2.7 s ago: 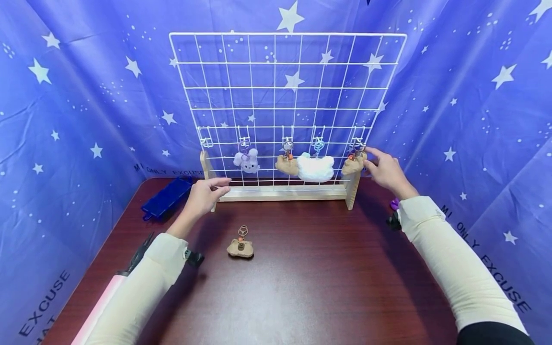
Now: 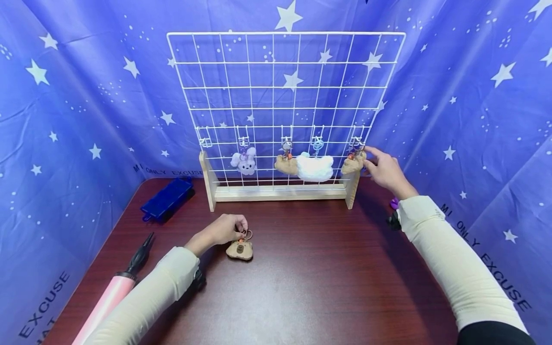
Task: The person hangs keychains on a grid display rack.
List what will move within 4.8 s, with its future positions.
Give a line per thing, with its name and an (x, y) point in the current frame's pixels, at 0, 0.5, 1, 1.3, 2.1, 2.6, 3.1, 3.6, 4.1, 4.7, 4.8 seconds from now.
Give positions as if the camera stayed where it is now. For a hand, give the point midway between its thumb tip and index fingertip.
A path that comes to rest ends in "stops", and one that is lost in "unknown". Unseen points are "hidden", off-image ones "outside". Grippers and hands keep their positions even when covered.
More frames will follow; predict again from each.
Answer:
brown plush capybara keychain: (240, 250) (239, 251) (240, 251) (239, 252) (239, 251) (240, 241) (237, 222) (227, 206) (216, 187) (207, 166) (209, 164)
left hand: (247, 235) (252, 236) (247, 236) (243, 237) (242, 236) (239, 221) (232, 202) (221, 184) (211, 164) (201, 145) (200, 146)

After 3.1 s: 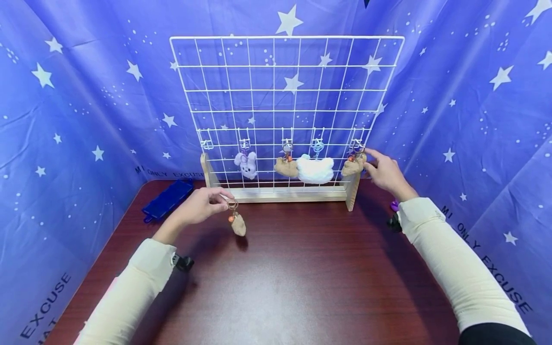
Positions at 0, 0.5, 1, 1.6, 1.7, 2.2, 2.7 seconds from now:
brown plush capybara keychain: (238, 223) (228, 208) (217, 188) (208, 168) stops
left hand: (233, 204) (222, 185) (212, 165) (202, 147) stops

